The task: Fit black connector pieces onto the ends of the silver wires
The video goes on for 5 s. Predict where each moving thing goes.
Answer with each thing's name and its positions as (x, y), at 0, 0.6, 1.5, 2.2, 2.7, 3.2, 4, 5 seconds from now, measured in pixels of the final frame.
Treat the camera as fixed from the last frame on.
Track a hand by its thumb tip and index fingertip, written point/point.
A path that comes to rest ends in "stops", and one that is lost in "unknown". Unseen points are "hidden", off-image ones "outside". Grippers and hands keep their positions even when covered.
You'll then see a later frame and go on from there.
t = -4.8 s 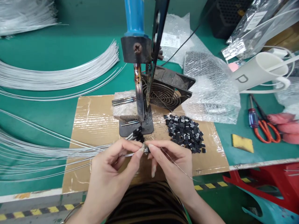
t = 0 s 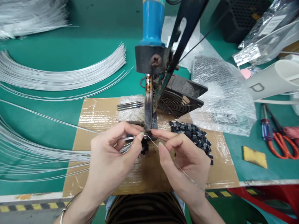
thin solder wire: (177, 166) (176, 165) (175, 166) (174, 167) (173, 169) (173, 169) (172, 169) (220, 160)
left hand: (142, 136)/(143, 139) (142, 136)/(143, 139) (142, 136)/(143, 139) (142, 137)/(143, 142) (141, 137)/(143, 141) (140, 138)/(143, 141) (139, 138)/(143, 142) (105, 114)/(106, 113)
right hand: (158, 147)/(164, 157) (158, 147)/(163, 157) (158, 148)/(162, 157) (156, 147)/(160, 156) (155, 149)/(158, 155) (156, 149)/(158, 155) (155, 148)/(156, 153) (206, 138)/(208, 146)

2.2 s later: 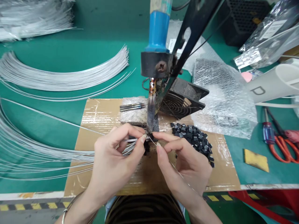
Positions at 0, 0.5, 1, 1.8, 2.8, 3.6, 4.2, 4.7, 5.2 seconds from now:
thin solder wire: (175, 169) (175, 170) (174, 170) (174, 170) (221, 162) stops
left hand: (144, 138)/(145, 143) (143, 138)/(145, 142) (142, 139)/(144, 142) (141, 139)/(145, 143) (108, 115)/(109, 114) (114, 86)/(110, 82) (101, 81)/(101, 85) (105, 91)/(101, 87) (103, 85)/(99, 83)
right hand: (158, 149)/(161, 157) (157, 150)/(160, 156) (158, 150)/(159, 156) (157, 149)/(158, 154) (207, 140)/(209, 148) (207, 140)/(208, 144) (211, 141)/(210, 146) (207, 141)/(208, 145) (208, 141)/(209, 145)

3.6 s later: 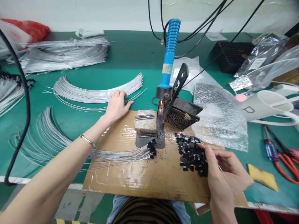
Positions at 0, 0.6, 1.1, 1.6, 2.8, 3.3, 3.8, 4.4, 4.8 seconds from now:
thin solder wire: (219, 166) (220, 167) (218, 167) (219, 168) (186, 197) (191, 197) (181, 194) (181, 177) (180, 170)
pair of silver wires: (96, 110) (94, 109) (93, 111) (93, 110) (86, 165) (86, 171) (78, 164) (90, 149) (88, 145)
left hand: (131, 101)/(129, 98) (124, 97)/(123, 99) (124, 104)/(121, 101) (124, 99)/(121, 98) (101, 173)/(94, 175) unknown
right hand: (206, 147)/(209, 152) (209, 148)/(210, 154) (206, 148)/(209, 153) (207, 148)/(209, 153) (165, 187)/(168, 200) (166, 191)/(172, 200) (161, 184)/(165, 197) (178, 164)/(162, 169) (172, 156)/(162, 168)

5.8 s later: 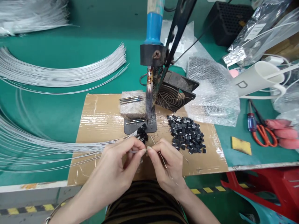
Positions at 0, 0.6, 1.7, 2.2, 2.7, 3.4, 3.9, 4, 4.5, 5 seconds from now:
thin solder wire: (162, 158) (174, 156) (170, 155) (170, 155) stops
pair of silver wires: (58, 144) (59, 143) (58, 147) (60, 146) (60, 146) (58, 146) (58, 146) (58, 147) (54, 148) (56, 149)
right hand: (150, 150)/(150, 161) (161, 145)/(151, 149) (149, 150)/(146, 149) (151, 148)/(148, 149) (152, 148)/(150, 152) (152, 147)/(148, 149) (154, 145)/(149, 147) (159, 143)/(150, 143) (149, 147)/(148, 147) (152, 146)/(150, 150)

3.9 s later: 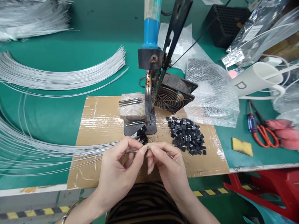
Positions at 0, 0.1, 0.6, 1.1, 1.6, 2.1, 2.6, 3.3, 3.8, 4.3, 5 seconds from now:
thin solder wire: (170, 156) (172, 154) (172, 157) (171, 155) (172, 155) (171, 158) (174, 155) (170, 158) (174, 158) (183, 152) (198, 150)
pair of silver wires: (58, 149) (58, 150) (55, 151) (56, 152) (56, 155) (55, 163) (55, 163) (58, 175) (60, 173) (62, 170) (62, 144)
left hand: (144, 148)/(143, 155) (143, 146)/(142, 154) (143, 148)/(142, 154) (144, 148)/(142, 156) (144, 148)/(143, 154) (145, 149)/(145, 154) (144, 152)/(143, 156) (145, 150)/(145, 155) (146, 151)/(145, 156) (142, 146)/(143, 149) (141, 146)/(141, 150)
right hand: (154, 147)/(149, 149) (159, 145)/(150, 145) (150, 149)/(148, 149) (152, 149)/(150, 152) (152, 148)/(150, 151) (152, 149)/(150, 150) (153, 149)/(151, 154) (153, 149)/(150, 151) (154, 149)/(151, 153) (184, 140)/(162, 142) (175, 136)/(176, 137)

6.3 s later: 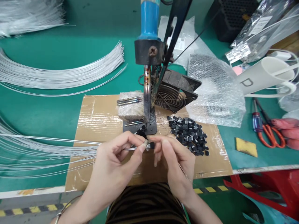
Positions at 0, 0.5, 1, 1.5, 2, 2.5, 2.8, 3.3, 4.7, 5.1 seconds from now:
thin solder wire: (178, 162) (176, 157) (173, 150) (173, 148) (173, 148) (173, 149) (173, 150) (172, 152) stops
pair of silver wires: (61, 139) (65, 135) (69, 128) (69, 127) (68, 127) (65, 127) (65, 127) (65, 127) (62, 128) (62, 128)
small black connector: (151, 146) (150, 137) (148, 128) stops
left hand: (146, 146)/(146, 152) (144, 137)/(143, 142) (144, 130)/(143, 133) stops
right hand: (161, 141)/(151, 140) (166, 142)/(166, 154) (156, 136)/(161, 144) (156, 133)/(162, 142) (156, 133)/(161, 143) (155, 134)/(161, 143) (155, 135)/(160, 143) (155, 135)/(158, 143) (154, 135)/(157, 142) (154, 137)/(156, 142)

